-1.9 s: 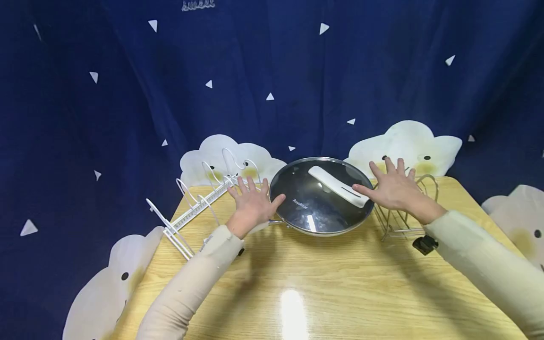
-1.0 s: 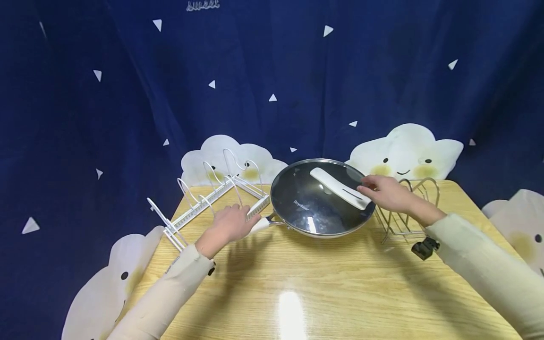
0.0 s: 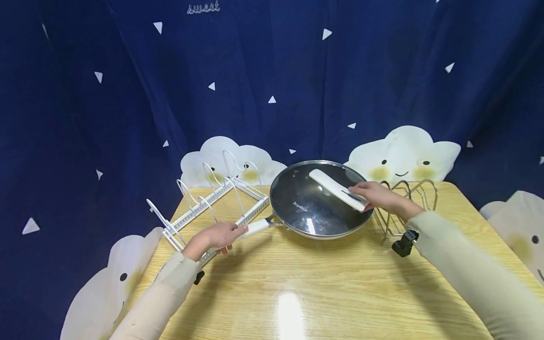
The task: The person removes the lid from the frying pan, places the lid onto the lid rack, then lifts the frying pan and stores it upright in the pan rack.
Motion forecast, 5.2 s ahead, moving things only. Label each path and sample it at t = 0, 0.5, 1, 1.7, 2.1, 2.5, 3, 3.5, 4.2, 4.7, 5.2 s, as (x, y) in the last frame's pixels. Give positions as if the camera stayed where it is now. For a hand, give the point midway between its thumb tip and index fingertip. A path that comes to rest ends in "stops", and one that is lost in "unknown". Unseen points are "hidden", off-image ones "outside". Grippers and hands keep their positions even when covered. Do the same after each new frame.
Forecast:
glass lid with white handle: (321, 198) (322, 198) (322, 198) (322, 198) (322, 198) (322, 198) (321, 198) (323, 195) (325, 193) (330, 190) (349, 181)
left hand: (247, 231) (243, 236) (244, 236) (243, 236) (244, 236) (243, 237) (243, 236) (244, 234) (251, 219) (260, 213) (275, 203)
right hand: (351, 192) (345, 195) (343, 198) (343, 197) (342, 197) (341, 198) (341, 199) (341, 197) (343, 197) (348, 201) (365, 196)

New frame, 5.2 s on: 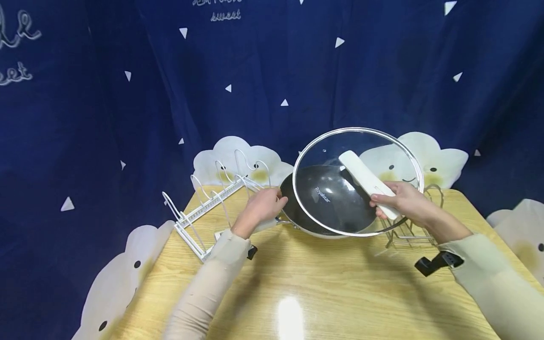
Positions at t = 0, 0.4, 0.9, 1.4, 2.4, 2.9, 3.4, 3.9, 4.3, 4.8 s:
glass lid with white handle: (358, 180) (383, 178) (414, 175) (442, 175) (458, 162) stops
left hand: (285, 200) (301, 192) (323, 198) (346, 205) (391, 208) (399, 219) (399, 228) stops
right hand: (373, 195) (395, 198) (424, 201) (451, 200) (465, 187) stops

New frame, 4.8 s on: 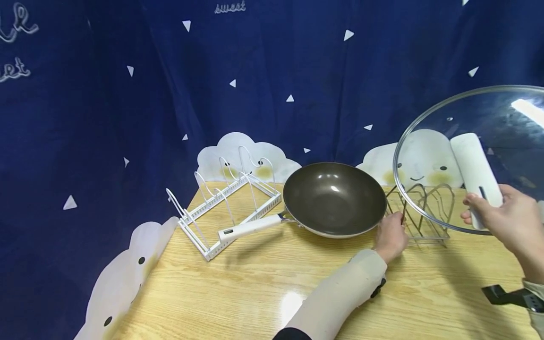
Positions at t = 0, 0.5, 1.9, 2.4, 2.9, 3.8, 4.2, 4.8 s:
glass lid with white handle: (474, 161) (481, 159) (472, 177) (468, 184) (468, 184) (465, 183) (456, 181) (456, 182)
right hand: (477, 192) (481, 192) (461, 207) (457, 213) (455, 211) (446, 212) (437, 208) (438, 210)

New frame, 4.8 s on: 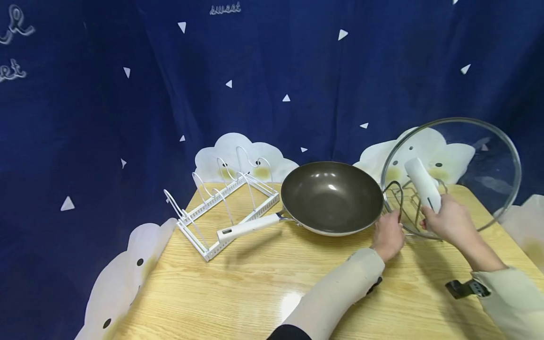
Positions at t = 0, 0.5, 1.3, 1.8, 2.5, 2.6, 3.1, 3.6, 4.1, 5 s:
left hand: (404, 221) (404, 221) (403, 220) (402, 218) (384, 201) (376, 200) (327, 202) (284, 209) (261, 216) (252, 216)
right hand: (434, 206) (431, 206) (432, 205) (438, 201) (418, 200) (409, 203) (369, 223) (333, 236) (302, 242) (276, 225)

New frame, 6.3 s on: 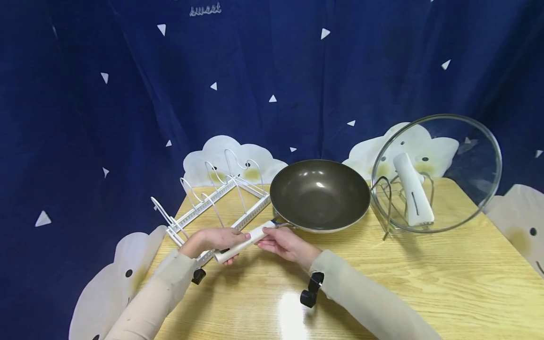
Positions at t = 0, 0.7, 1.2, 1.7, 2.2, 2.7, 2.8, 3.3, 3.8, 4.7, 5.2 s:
left hand: (251, 242) (267, 253) (280, 262) (296, 266) (311, 270) (323, 269) (325, 269) (338, 271) (350, 272) (356, 266) (357, 266)
right hand: (263, 231) (273, 240) (284, 245) (293, 248) (304, 249) (311, 248) (312, 248) (320, 248) (326, 247) (323, 240) (321, 242)

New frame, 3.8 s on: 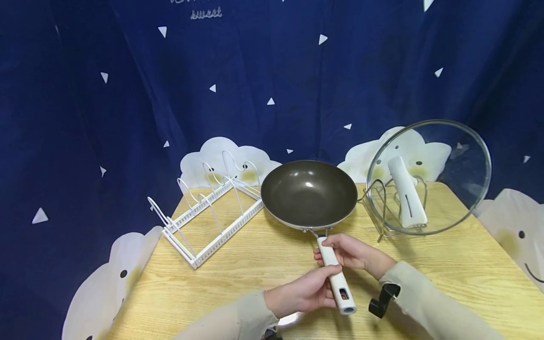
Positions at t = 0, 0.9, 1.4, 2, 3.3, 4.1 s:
dark frying pan with white handle: (309, 195) (310, 194) (310, 194) (310, 196) (317, 174) (314, 150)
left hand: (345, 273) (352, 267) (352, 267) (353, 270) (362, 277) (355, 268)
right hand: (322, 248) (319, 241) (317, 243) (317, 244) (323, 241) (317, 225)

